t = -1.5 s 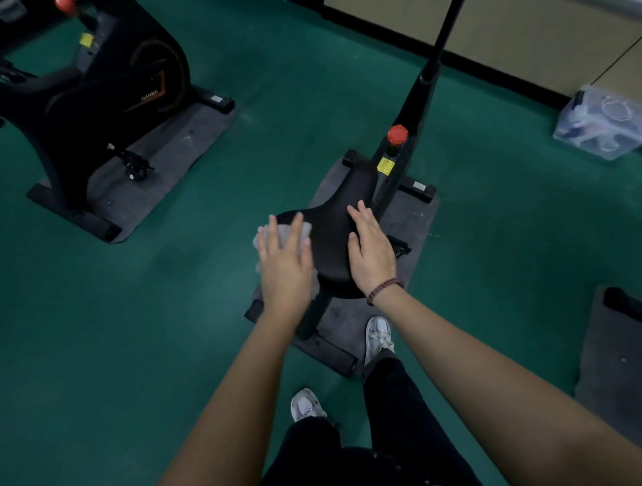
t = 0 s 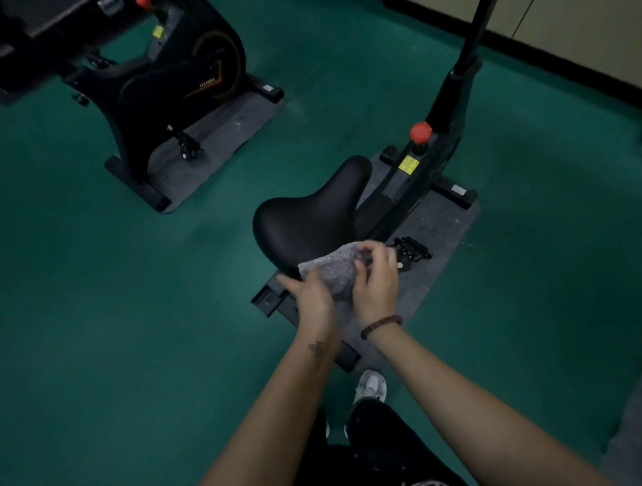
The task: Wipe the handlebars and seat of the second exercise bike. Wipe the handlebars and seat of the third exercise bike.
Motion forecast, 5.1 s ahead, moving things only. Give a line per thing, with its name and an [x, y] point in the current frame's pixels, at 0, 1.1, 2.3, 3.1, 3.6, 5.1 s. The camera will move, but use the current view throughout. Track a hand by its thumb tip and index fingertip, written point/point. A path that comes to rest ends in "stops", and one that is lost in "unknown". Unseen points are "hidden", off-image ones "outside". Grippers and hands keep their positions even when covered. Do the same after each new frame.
grey cleaning cloth: [336, 268] [310, 217] [249, 249] [4, 16] outside outside
left hand: [310, 268]/[280, 274] [256, 179]/[269, 178] [201, 211]/[214, 210] outside outside outside
right hand: [359, 260]/[358, 248] [269, 210]/[281, 196] [234, 244]/[232, 223] outside outside outside

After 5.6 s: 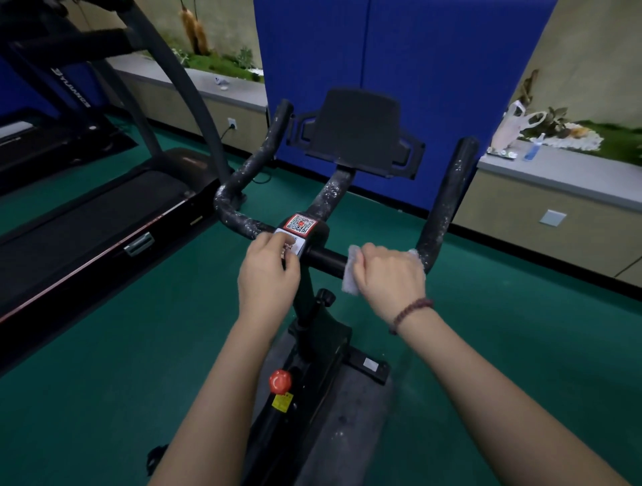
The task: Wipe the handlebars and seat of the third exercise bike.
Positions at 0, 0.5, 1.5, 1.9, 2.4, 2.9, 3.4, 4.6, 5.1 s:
grey cleaning cloth: [369, 269] [366, 266] [375, 270] [420, 232] [406, 262] [423, 218] [418, 239] [446, 153] [441, 183]
left hand: [286, 250]/[290, 241] [275, 262]/[294, 235] [278, 263]/[295, 236] [282, 265]/[296, 237] [369, 225]/[360, 212] [370, 228]/[369, 217] [380, 236]/[379, 225] [382, 230]/[380, 227] [383, 232]/[380, 229]
right hand: [361, 249]/[369, 267] [314, 247]/[322, 254] [348, 252]/[355, 262] [420, 214]/[406, 224] [397, 254]/[391, 258] [424, 213]/[410, 217] [407, 235]/[398, 243] [436, 163]/[437, 144] [424, 198]/[432, 171]

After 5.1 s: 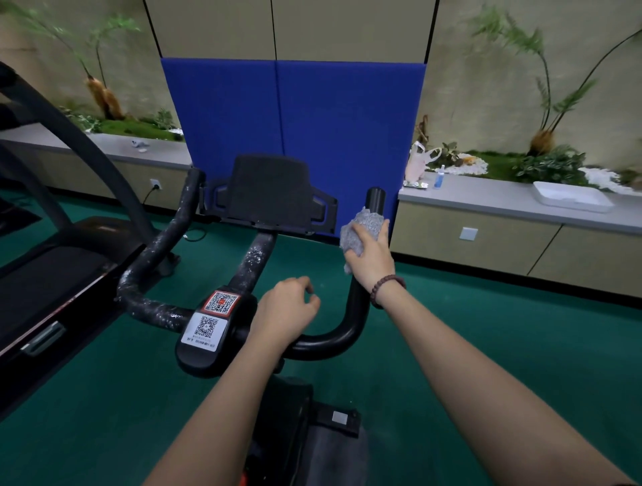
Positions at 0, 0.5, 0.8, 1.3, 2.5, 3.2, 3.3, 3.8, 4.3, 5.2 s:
grey cleaning cloth: [361, 233] [343, 302] [338, 317] [344, 274] [215, 282] [194, 331] [196, 304] [220, 317] [254, 263] [243, 270]
left hand: [314, 292]/[311, 288] [304, 288]/[306, 288] [302, 281]/[301, 289] [301, 277]/[297, 293] [173, 324]/[185, 315] [109, 324]/[128, 313] [107, 322]/[125, 310] [146, 300]/[164, 289] [190, 285]/[202, 278] [212, 270]/[213, 271]
right hand: [349, 249]/[351, 222] [330, 307]/[332, 282] [327, 313]/[326, 310] [343, 265]/[340, 272] [203, 286]/[206, 262] [179, 361]/[192, 318] [179, 316]/[197, 289] [178, 367]/[173, 343] [258, 279]/[247, 255] [247, 280]/[224, 270]

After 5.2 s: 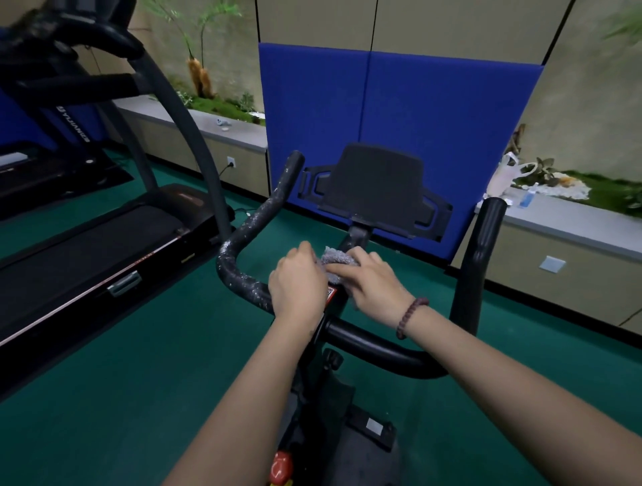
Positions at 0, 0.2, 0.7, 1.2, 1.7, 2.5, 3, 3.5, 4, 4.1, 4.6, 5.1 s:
grey cleaning cloth: [338, 263] [346, 240] [343, 252] [378, 248] [359, 206] [356, 213] [346, 251] [353, 265] [353, 276] [348, 279] [343, 267] [346, 300]
left hand: [310, 256]/[309, 258] [300, 260]/[308, 254] [302, 259]/[309, 253] [303, 259]/[310, 255] [305, 257]/[309, 255] [304, 258]/[310, 257] [304, 258]/[310, 257] [305, 257]/[310, 258] [303, 257]/[309, 251] [303, 257]/[308, 247] [263, 264]/[277, 255] [368, 282]/[323, 250]
right hand: [341, 274]/[319, 259] [363, 254]/[339, 229] [356, 265]/[330, 242] [381, 267]/[373, 246] [367, 205]/[358, 189] [362, 221]/[358, 214] [355, 265]/[335, 241] [365, 275]/[339, 248] [353, 274]/[330, 253] [350, 285]/[320, 263] [332, 250]/[323, 225] [320, 210]/[305, 223]

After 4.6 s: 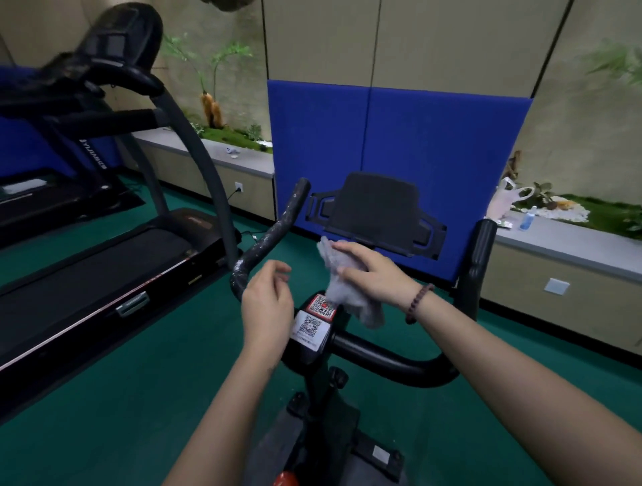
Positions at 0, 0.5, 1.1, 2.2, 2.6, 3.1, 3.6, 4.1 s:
grey cleaning cloth: [347, 283] [351, 313] [327, 335] [258, 306] [285, 297] [248, 288] [247, 268] [259, 248]
left hand: [274, 279]/[287, 271] [370, 295]/[328, 267] [317, 320]/[309, 301] [242, 300]/[266, 282] [287, 296]/[297, 295] [250, 273]/[259, 272] [256, 265]/[235, 249] [264, 249]/[253, 226]
right hand: [337, 267]/[328, 245] [326, 231]/[312, 243] [310, 229]/[294, 243] [313, 228]/[296, 245] [300, 234]/[288, 255] [303, 229]/[288, 249] [304, 226]/[291, 246] [313, 216]/[298, 233]

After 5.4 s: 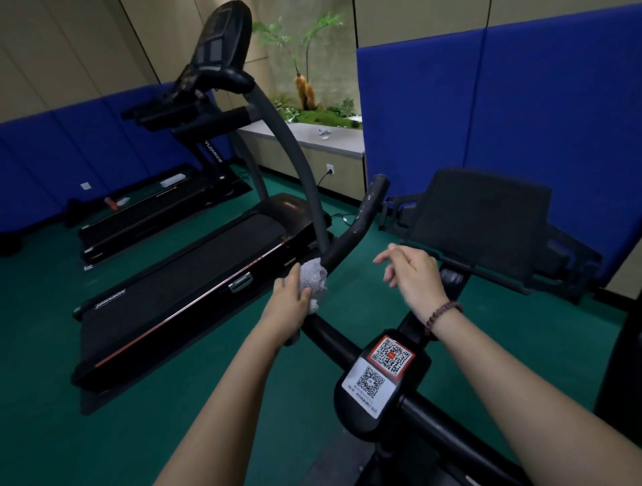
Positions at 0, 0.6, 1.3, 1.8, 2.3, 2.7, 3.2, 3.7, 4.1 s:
grey cleaning cloth: [312, 282] [362, 223] [385, 177] [364, 211] [331, 252] [309, 289] [335, 351] [312, 323] [350, 335]
left hand: [309, 284]/[299, 259] [364, 224]/[349, 200] [384, 164]/[376, 154] [361, 216]/[350, 218] [328, 260]/[316, 244] [304, 294]/[296, 278] [329, 366]/[336, 333] [308, 343]/[324, 308] [358, 329]/[335, 287]
right hand: [391, 242]/[373, 262] [395, 230]/[376, 248] [393, 234]/[375, 251] [393, 233]/[374, 251] [388, 242]/[369, 263] [384, 245]/[367, 269] [380, 255]/[363, 280] [385, 255]/[368, 281] [386, 249]/[368, 274]

